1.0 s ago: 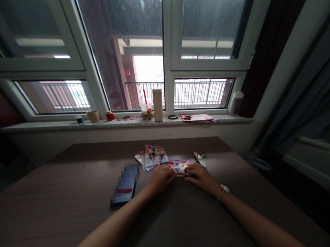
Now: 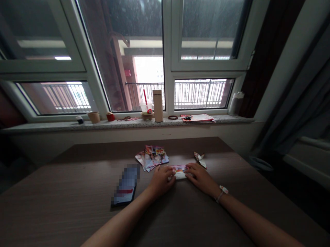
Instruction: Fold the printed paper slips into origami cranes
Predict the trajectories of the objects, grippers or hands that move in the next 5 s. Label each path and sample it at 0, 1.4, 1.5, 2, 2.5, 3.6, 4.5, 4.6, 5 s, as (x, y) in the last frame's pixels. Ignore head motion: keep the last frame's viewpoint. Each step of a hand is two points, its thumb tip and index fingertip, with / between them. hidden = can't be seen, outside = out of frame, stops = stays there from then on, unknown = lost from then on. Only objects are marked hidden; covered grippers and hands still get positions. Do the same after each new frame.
left hand: (174, 178)/(176, 174) (174, 175)/(177, 172) (176, 177)/(177, 173) (179, 183)/(182, 182) (175, 179)/(176, 174) (177, 179)/(177, 172) stops

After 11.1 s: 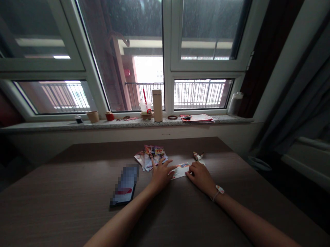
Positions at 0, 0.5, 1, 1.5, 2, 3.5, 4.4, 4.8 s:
right hand: (187, 172)/(190, 174) (184, 174)/(187, 172) (184, 172)/(182, 170) (184, 175)/(183, 170) (181, 186)/(183, 169) (185, 175)/(183, 171) (190, 167)/(188, 166) (190, 168)/(189, 163)

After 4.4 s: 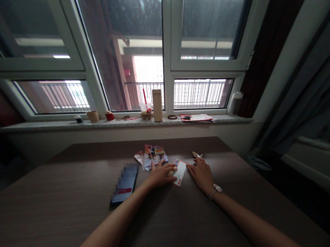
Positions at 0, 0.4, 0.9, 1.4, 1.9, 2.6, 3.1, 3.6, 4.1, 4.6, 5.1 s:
left hand: (176, 180)/(177, 170) (175, 179)/(178, 170) (172, 172)/(174, 167) (177, 175)/(173, 170) (175, 173)/(173, 169) (178, 173)/(174, 168) (174, 174)/(174, 168) (170, 174)/(173, 169) (167, 175)/(172, 169) (175, 173)/(174, 170) (179, 177)/(182, 171)
right hand: (189, 167)/(187, 166) (190, 167)/(188, 162) (186, 172)/(185, 173) (185, 173)/(182, 168) (184, 171)/(181, 168) (182, 172)/(182, 167) (185, 172)/(182, 167) (191, 172)/(183, 166) (195, 173)/(184, 167) (184, 171)/(184, 169) (187, 168)/(185, 169)

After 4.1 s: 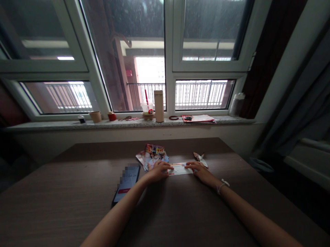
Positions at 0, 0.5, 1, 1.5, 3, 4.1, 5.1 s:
left hand: (168, 175)/(173, 170) (176, 173)/(175, 170) (180, 178)/(183, 171) stops
right hand: (196, 173)/(185, 168) (185, 172)/(185, 169) (188, 168)/(187, 169) (188, 170)/(188, 169) (185, 176)/(184, 176) (190, 168)/(189, 164) (189, 168)/(189, 165)

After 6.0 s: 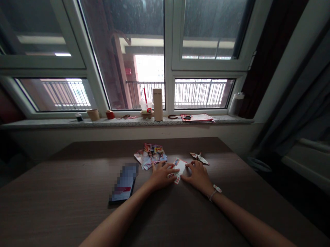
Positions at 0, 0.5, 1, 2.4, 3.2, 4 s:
left hand: (177, 178)/(180, 171) (176, 177)/(179, 171) (176, 177)/(179, 171) (175, 176)/(179, 170) (172, 173)/(170, 163) (169, 171)/(170, 160)
right hand: (182, 176)/(186, 166) (178, 183)/(184, 166) (184, 172)/(183, 173) (187, 168)/(188, 160) (186, 171)/(184, 169) (189, 170)/(187, 159)

